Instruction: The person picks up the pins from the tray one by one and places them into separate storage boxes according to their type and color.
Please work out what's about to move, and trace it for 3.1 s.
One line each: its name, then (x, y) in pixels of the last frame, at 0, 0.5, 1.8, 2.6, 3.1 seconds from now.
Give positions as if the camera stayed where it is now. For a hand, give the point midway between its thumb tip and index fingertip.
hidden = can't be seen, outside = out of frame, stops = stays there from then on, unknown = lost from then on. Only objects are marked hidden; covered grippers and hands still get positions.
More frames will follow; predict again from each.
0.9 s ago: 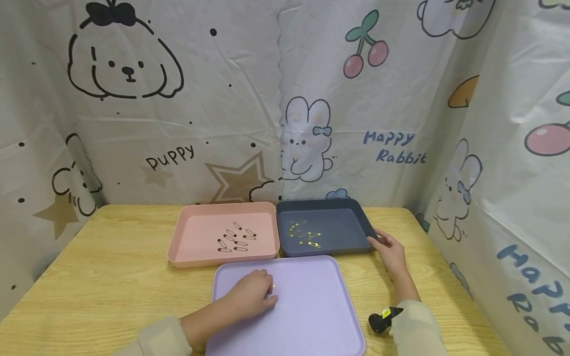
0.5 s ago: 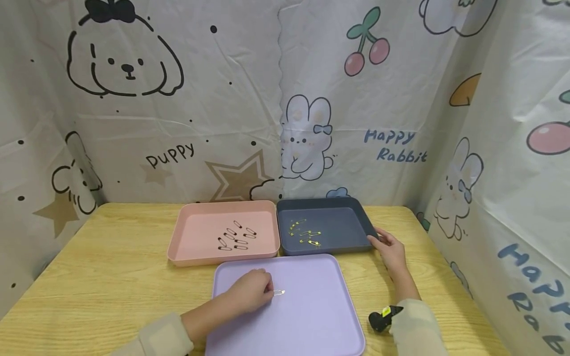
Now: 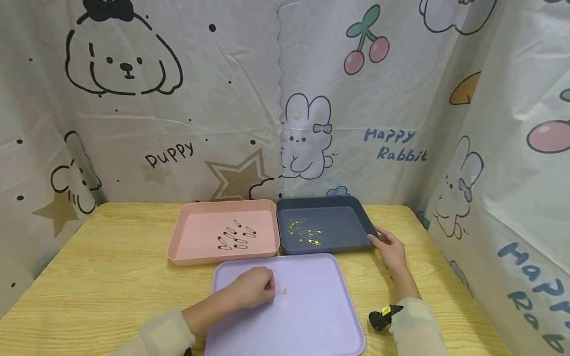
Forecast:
gold safety pin: (281, 292) (298, 254) (335, 224) (329, 239) (329, 239)
left hand: (271, 288) (288, 253) (323, 225) stops

